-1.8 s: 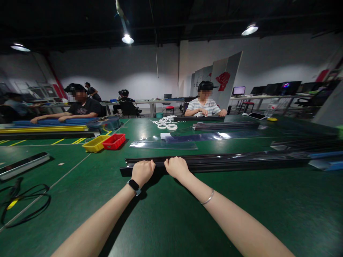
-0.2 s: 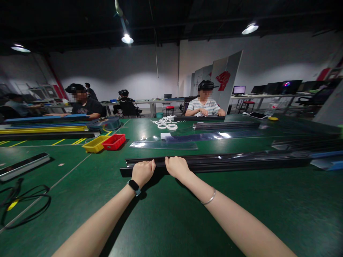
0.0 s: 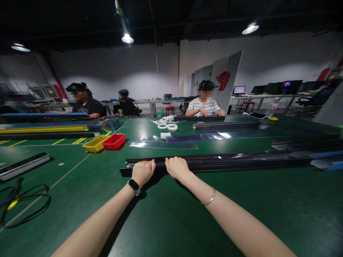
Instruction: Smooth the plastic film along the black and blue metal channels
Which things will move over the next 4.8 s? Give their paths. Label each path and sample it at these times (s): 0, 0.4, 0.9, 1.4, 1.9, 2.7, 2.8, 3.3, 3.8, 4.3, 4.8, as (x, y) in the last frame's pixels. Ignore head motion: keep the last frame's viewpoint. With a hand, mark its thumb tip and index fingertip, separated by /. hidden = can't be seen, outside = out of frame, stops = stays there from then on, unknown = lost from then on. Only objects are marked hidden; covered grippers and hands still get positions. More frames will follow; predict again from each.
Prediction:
left hand: (155, 163)/(150, 168) (154, 163)/(150, 168) (155, 163)/(150, 168) (154, 163)/(151, 168) (154, 163)/(151, 168) (154, 163)/(151, 168) (156, 164)/(154, 168) (163, 164)/(160, 169) (163, 164)/(160, 169) stops

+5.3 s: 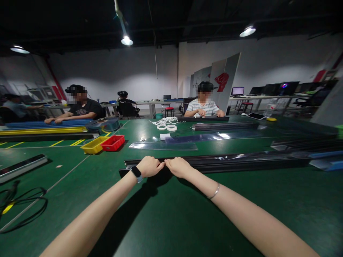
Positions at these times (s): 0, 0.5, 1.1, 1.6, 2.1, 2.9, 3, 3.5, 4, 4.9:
right hand: (167, 164)/(168, 165) (169, 164)/(170, 165) (170, 160)/(168, 166) stops

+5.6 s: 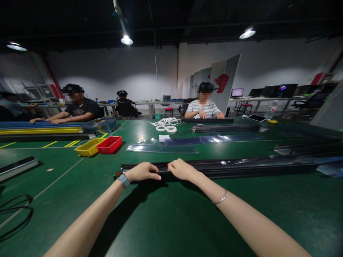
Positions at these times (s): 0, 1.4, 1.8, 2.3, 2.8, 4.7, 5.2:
left hand: (160, 177)/(158, 178) (161, 172)/(157, 176) (161, 168)/(160, 174) (161, 169)/(164, 173) (160, 168)/(164, 172) (161, 167)/(161, 170) (161, 169)/(162, 171)

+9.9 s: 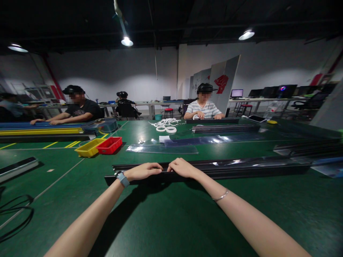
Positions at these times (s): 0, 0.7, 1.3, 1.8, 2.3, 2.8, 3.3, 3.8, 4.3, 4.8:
left hand: (161, 170)/(164, 170) (161, 171)/(163, 172) (162, 170)/(160, 175) (166, 178)/(162, 177) (165, 178)/(162, 176) (165, 177)/(161, 174) (161, 175)/(156, 175) (161, 174)/(156, 176) stops
right hand: (172, 166)/(169, 173) (171, 166)/(169, 174) (169, 166)/(168, 173) (170, 167)/(174, 170) (174, 167)/(180, 172) (173, 167)/(179, 172) (174, 167)/(182, 173) (174, 168)/(183, 171) (174, 169)/(183, 171) (172, 168)/(180, 173)

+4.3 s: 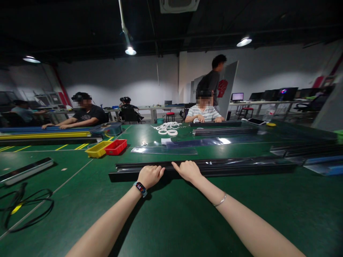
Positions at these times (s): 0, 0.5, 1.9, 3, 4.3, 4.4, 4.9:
left hand: (163, 171)/(159, 172) (165, 172)/(161, 173) (164, 170)/(159, 172) (174, 167)/(171, 167) stops
right hand: (175, 166)/(183, 169) (173, 165)/(180, 171) (175, 164)/(180, 170) (172, 161)/(176, 164) (176, 161)/(178, 164) stops

